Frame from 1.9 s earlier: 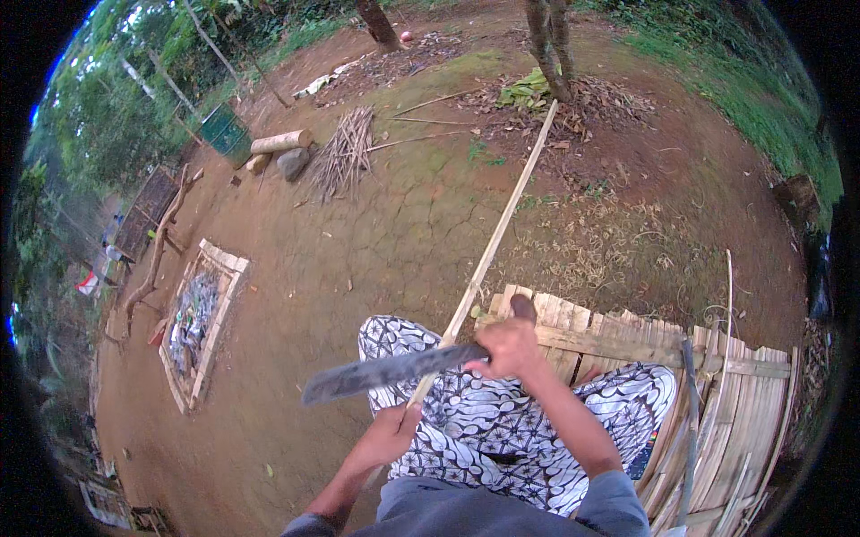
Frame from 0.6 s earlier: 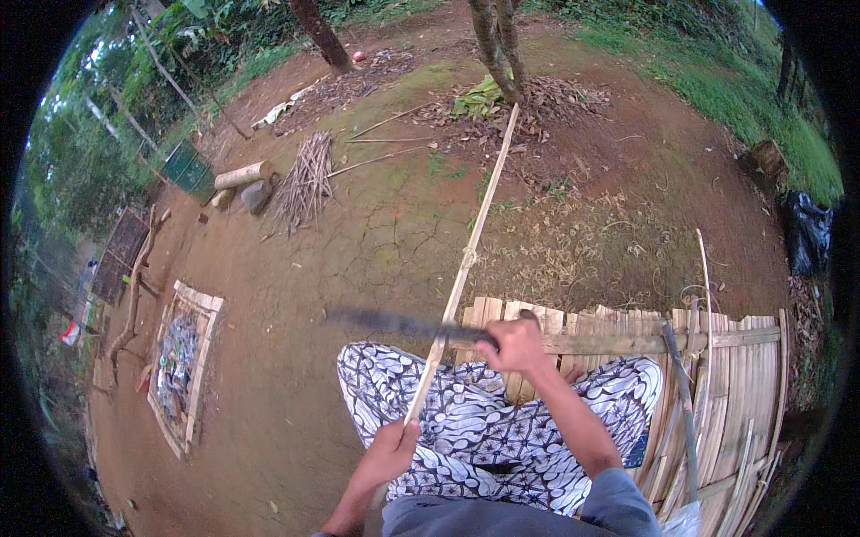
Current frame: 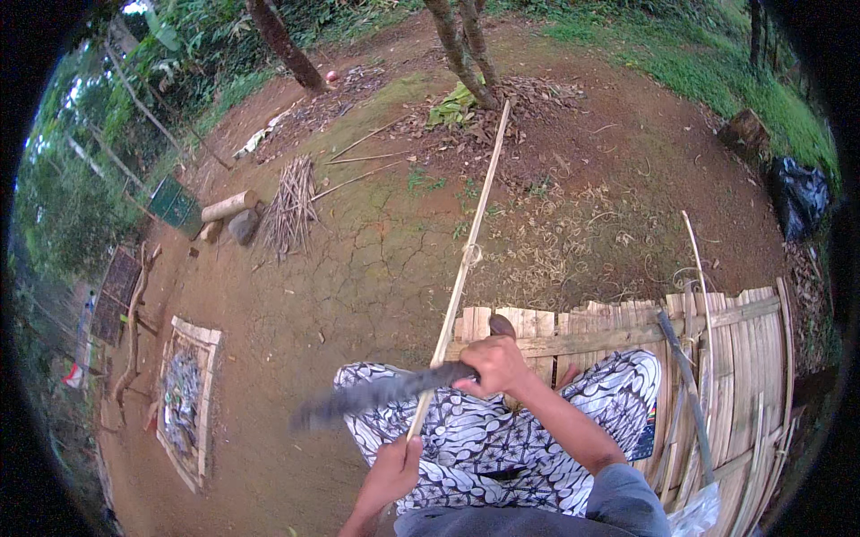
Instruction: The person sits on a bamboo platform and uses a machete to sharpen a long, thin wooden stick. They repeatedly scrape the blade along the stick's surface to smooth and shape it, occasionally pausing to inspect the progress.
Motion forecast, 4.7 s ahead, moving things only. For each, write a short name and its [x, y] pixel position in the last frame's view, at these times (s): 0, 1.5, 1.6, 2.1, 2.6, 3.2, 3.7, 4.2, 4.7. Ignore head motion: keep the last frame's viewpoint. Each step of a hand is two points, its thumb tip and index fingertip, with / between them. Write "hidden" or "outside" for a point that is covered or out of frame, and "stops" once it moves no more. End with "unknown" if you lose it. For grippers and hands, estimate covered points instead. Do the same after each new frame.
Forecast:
machete with a curved wooden handle: [406, 384] [417, 360] [415, 410] [408, 382] [424, 342] [459, 364] [518, 244] [646, 89] [586, 221]
long thin bamboo stick: [460, 286] [462, 287] [461, 286] [456, 282] [472, 283] [496, 275] [500, 278] [544, 295] [459, 186]
left hand: [419, 441]/[414, 455] [412, 455]/[414, 470] [411, 455]/[410, 471] [407, 450]/[409, 468] [410, 462]/[413, 478] [428, 460]/[422, 469] [433, 478]/[439, 483] [427, 502]/[437, 503] [421, 435]/[438, 444]
right hand: [456, 380]/[468, 360] [464, 370]/[483, 354] [457, 392]/[475, 367] [458, 379]/[474, 359] [473, 354]/[491, 340] [506, 359]/[526, 340] [558, 270]/[580, 264] [660, 133]/[666, 163] [588, 296]/[571, 323]

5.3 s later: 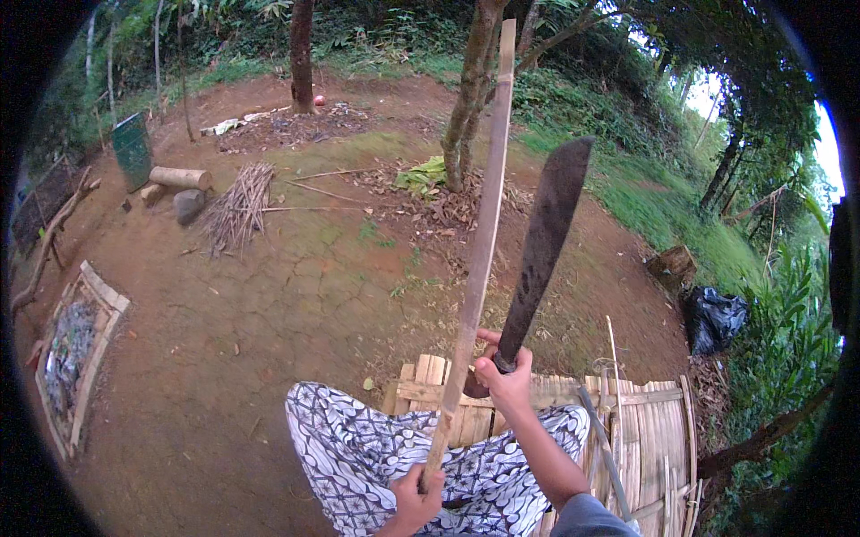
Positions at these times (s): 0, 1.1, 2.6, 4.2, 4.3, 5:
machete with a curved wooden handle: [536, 268] [403, 455] [458, 270] [472, 210] [478, 204] [542, 165]
long thin bamboo stick: [481, 262] [477, 303] [452, 305] [452, 295] [461, 294] [478, 251]
left hand: [441, 472]/[433, 479] [441, 425]/[453, 450] [432, 420]/[446, 444] [424, 427]/[439, 453] [426, 428]/[442, 453] [433, 446]/[446, 471]
right hand: [473, 358]/[478, 346] [454, 453]/[479, 429] [504, 305]/[521, 301] [497, 288]/[519, 281] [509, 269]/[530, 266] [559, 206]/[572, 224]

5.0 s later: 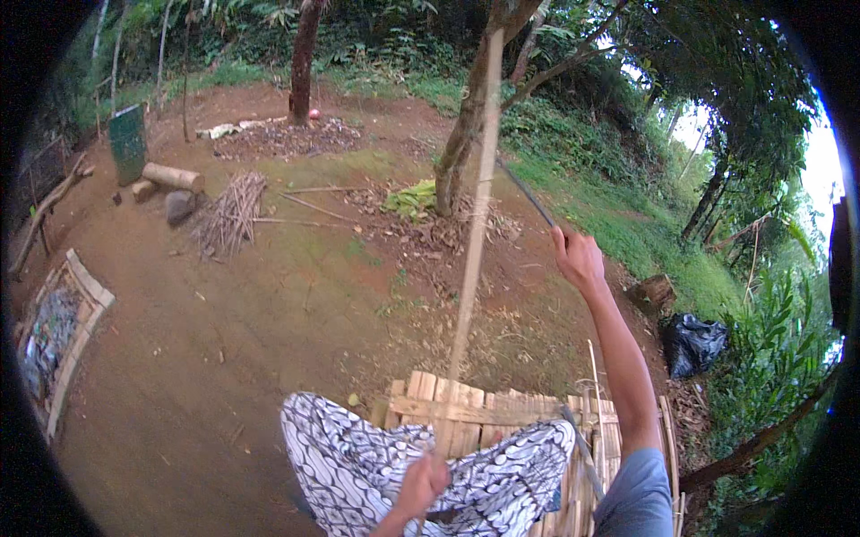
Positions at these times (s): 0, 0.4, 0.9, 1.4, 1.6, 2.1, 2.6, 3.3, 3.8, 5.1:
machete with a curved wooden handle: [532, 199] [508, 286] [423, 391] [471, 245] [423, 407] [450, 264] [522, 191] [556, 146] [454, 414] [444, 392]
long thin bamboo stick: [472, 275] [443, 294] [460, 307] [441, 303] [460, 306] [472, 306] [482, 295] [524, 291] [510, 311] [465, 335]
left hand: [428, 455]/[440, 479] [415, 443]/[431, 465] [426, 438]/[439, 464] [418, 443]/[434, 467] [424, 442]/[437, 468] [436, 441]/[448, 464] [434, 444]/[439, 460] [460, 450]/[467, 472] [456, 444]/[464, 468] [442, 441]/[447, 461]
right hand: [546, 237]/[556, 253] [530, 304]/[536, 317] [483, 390]/[507, 373] [517, 297]/[528, 299] [467, 397]/[486, 374] [503, 292]/[521, 286] [556, 230]/[569, 233] [588, 201]/[596, 211] [494, 410]/[516, 380] [487, 410]/[504, 403]

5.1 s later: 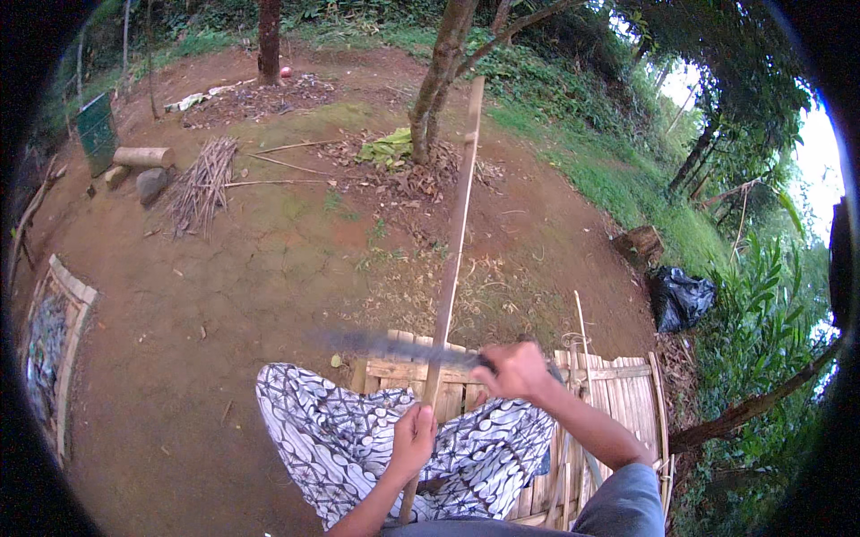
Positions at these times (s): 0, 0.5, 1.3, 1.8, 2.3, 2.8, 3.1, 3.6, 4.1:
machete with a curved wooden handle: [427, 353] [472, 238] [416, 401] [441, 265] [509, 176] [471, 238] [401, 322] [457, 197] [499, 164]
long thin bamboo stick: [449, 289] [485, 277] [448, 282] [448, 279] [472, 281] [443, 267] [439, 274] [469, 278] [481, 263]
left hand: [427, 408]/[434, 429] [445, 414]/[446, 435] [424, 410]/[431, 432] [424, 411]/[431, 433] [433, 414]/[438, 435] [426, 411]/[434, 436] [414, 408]/[423, 436] [439, 412]/[442, 436] [440, 415]/[445, 443]
right hand: [475, 372]/[494, 363] [517, 284]/[530, 285] [461, 387]/[477, 360] [485, 293]/[497, 293] [528, 237]/[540, 249] [510, 280]/[527, 267] [453, 335]/[475, 313] [497, 234]/[516, 232] [538, 219]/[552, 215]

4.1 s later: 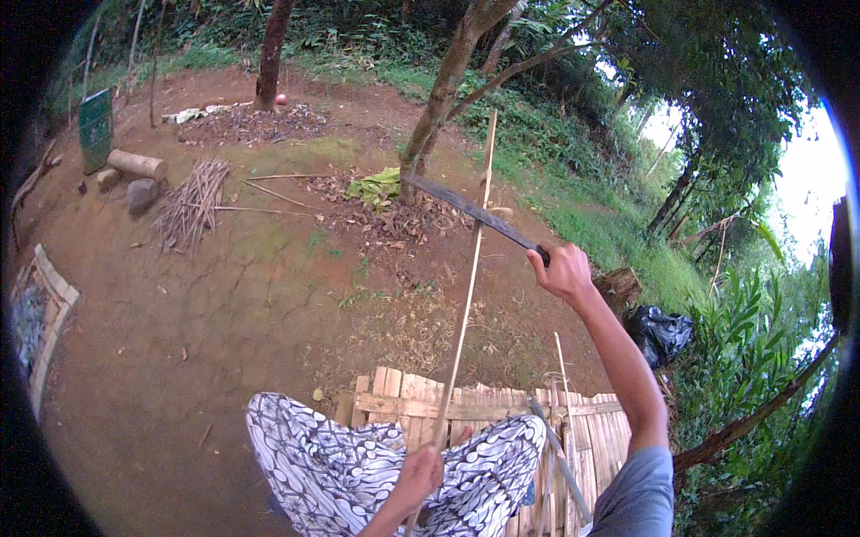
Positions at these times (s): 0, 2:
machete with a curved wooden handle: [484, 217] [571, 149]
long thin bamboo stick: [465, 309] [513, 301]
left hand: [428, 448]/[432, 474] [442, 462]/[447, 466]
right hand: [517, 269]/[529, 265] [599, 185]/[612, 196]

